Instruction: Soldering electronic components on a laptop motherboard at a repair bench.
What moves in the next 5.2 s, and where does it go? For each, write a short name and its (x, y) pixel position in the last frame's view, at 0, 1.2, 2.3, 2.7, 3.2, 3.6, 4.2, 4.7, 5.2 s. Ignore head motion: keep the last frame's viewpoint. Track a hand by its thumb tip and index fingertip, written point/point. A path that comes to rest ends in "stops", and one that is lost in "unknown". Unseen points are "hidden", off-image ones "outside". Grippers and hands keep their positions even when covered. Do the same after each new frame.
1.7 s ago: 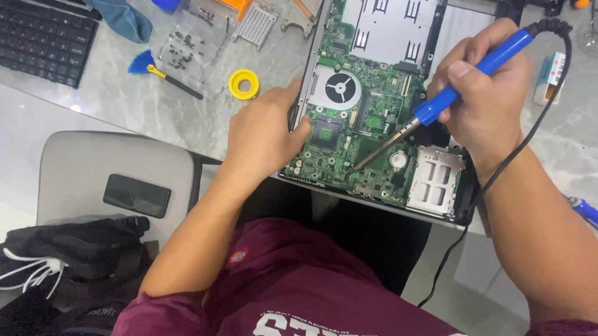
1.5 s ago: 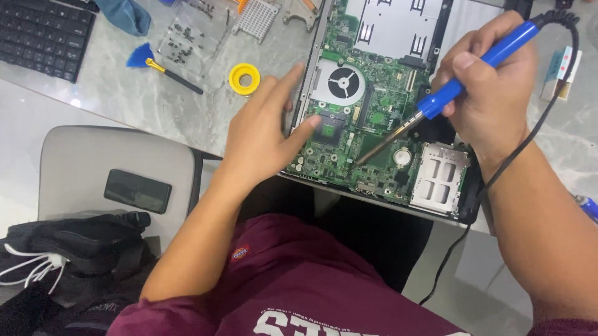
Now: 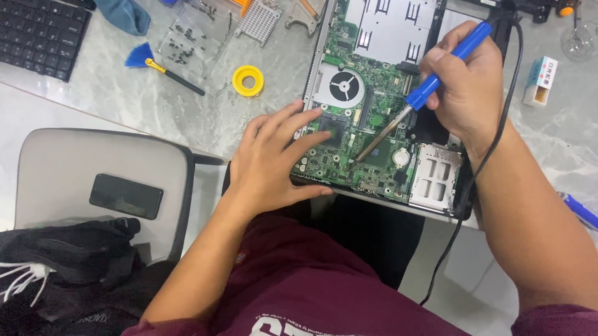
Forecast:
right hand: (431, 53)/(447, 51) (421, 51)/(438, 51) (442, 47)/(449, 54) (442, 50)/(453, 51) (440, 53)/(453, 51) (438, 54)/(452, 52) (440, 54)/(451, 52) (438, 55)/(451, 54) (434, 58)/(446, 56)

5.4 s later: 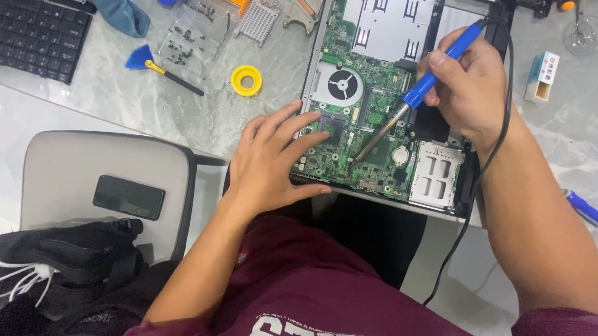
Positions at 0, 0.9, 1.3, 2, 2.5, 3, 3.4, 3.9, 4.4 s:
blue soldering iron: (420, 90) (419, 90) (416, 88) (405, 88) (441, 83) (479, 225) (412, 261) (404, 250) (403, 251)
left hand: (333, 187)/(325, 135) (333, 187)/(325, 136) (334, 187)/(326, 136) (333, 188)/(325, 134) (331, 191)/(322, 137) (324, 187)/(315, 138) (311, 184)/(294, 172) (310, 183)/(288, 174) (310, 183)/(286, 176)
right hand: (432, 55)/(441, 54) (430, 55)/(440, 55) (426, 54)/(436, 59) (412, 56)/(422, 54) (454, 39)/(461, 52) (534, 243)/(556, 246) (424, 286)/(477, 295) (414, 268)/(459, 277) (413, 270)/(455, 279)

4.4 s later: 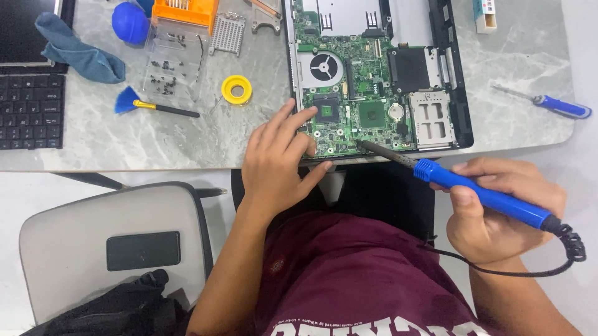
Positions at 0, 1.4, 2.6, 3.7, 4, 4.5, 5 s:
blue soldering iron: (442, 176) (436, 186) (437, 186) (497, 177) (518, 151) (441, 212) (420, 213)
left hand: (332, 157)/(308, 158) (330, 158)/(311, 159) (331, 158)/(310, 159) (343, 162)/(321, 164) (347, 164)/(326, 165) (349, 167)/(332, 158) (344, 169)/(330, 159)
right hand: (459, 186)/(497, 180) (450, 202)/(476, 195) (449, 202)/(476, 193) (529, 202)/(553, 196) (574, 167)/(578, 153) (442, 229)/(467, 237) (416, 230)/(444, 240)

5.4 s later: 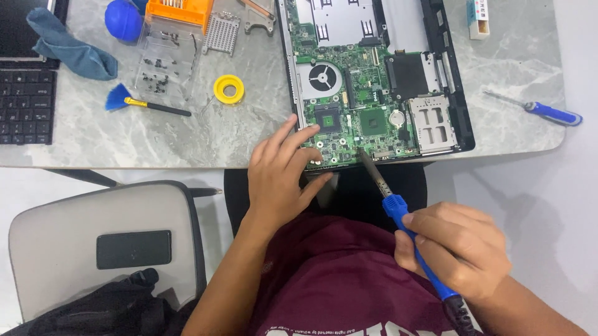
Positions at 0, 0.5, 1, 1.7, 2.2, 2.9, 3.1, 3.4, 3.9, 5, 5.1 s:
blue soldering iron: (402, 216) (395, 218) (378, 222) (359, 221) (372, 211) (486, 108) (464, 104) (457, 106) stops
right hand: (398, 231)/(424, 244) (391, 235)/(416, 249) (362, 244)/(390, 259) (338, 243)/(358, 262) (350, 232)/(378, 252) (513, 81)/(529, 88) (486, 78)/(502, 80) (478, 78)/(492, 83) (474, 79)/(490, 84) (474, 77)/(487, 84) (472, 76)/(486, 85)

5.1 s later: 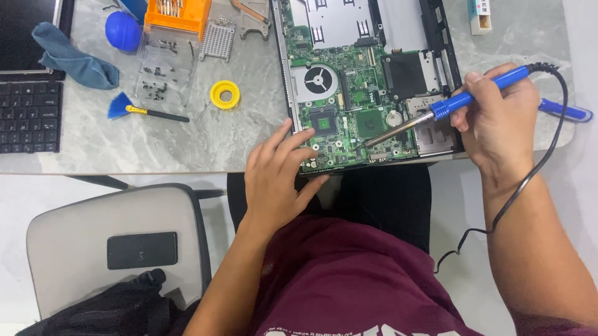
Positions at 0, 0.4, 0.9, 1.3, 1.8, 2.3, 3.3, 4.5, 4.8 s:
blue soldering iron: (451, 105) (450, 105) (449, 104) (449, 104) (449, 104) (457, 101) (452, 103) (425, 213) (403, 222)
right hand: (469, 75)/(483, 84) (470, 74)/(482, 83) (468, 74)/(481, 85) (468, 75)/(484, 83) (469, 71)/(483, 84) (479, 72)/(490, 82) (475, 69)/(488, 83) (435, 226)/(455, 237) (407, 242)/(426, 247)

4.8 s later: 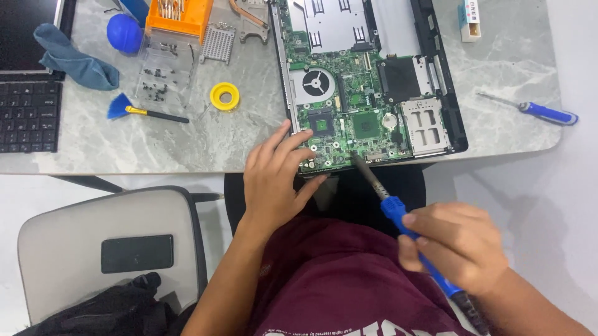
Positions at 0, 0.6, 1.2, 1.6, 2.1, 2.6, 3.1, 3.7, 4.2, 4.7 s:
blue soldering iron: (400, 217) (366, 216) (493, 173) (502, 119) (476, 104) (470, 109) (488, 119) (521, 120) (555, 118) (580, 122)
laptop base with green motherboard: (366, 71) (366, 71) (366, 71) (366, 71) (367, 75) (357, 77) (348, 91) (351, 127) (354, 151) (349, 102)
left hand: (326, 173)/(313, 158) (325, 174)/(313, 158) (324, 174)/(313, 158) (324, 200)/(314, 194) (339, 165)/(375, 174) (385, 153)/(410, 173) (382, 175)/(405, 163) (412, 218)/(410, 193) (370, 258)/(367, 224) (286, 202)/(301, 169)
right hand: (404, 236)/(422, 240) (350, 243)/(374, 252) (551, 167)/(552, 172) (525, 126)/(532, 130) (506, 107)/(513, 116) (498, 112)/(494, 118) (514, 124)/(512, 134) (548, 130)/(541, 136) (580, 130)/(574, 130) outside/(595, 136)

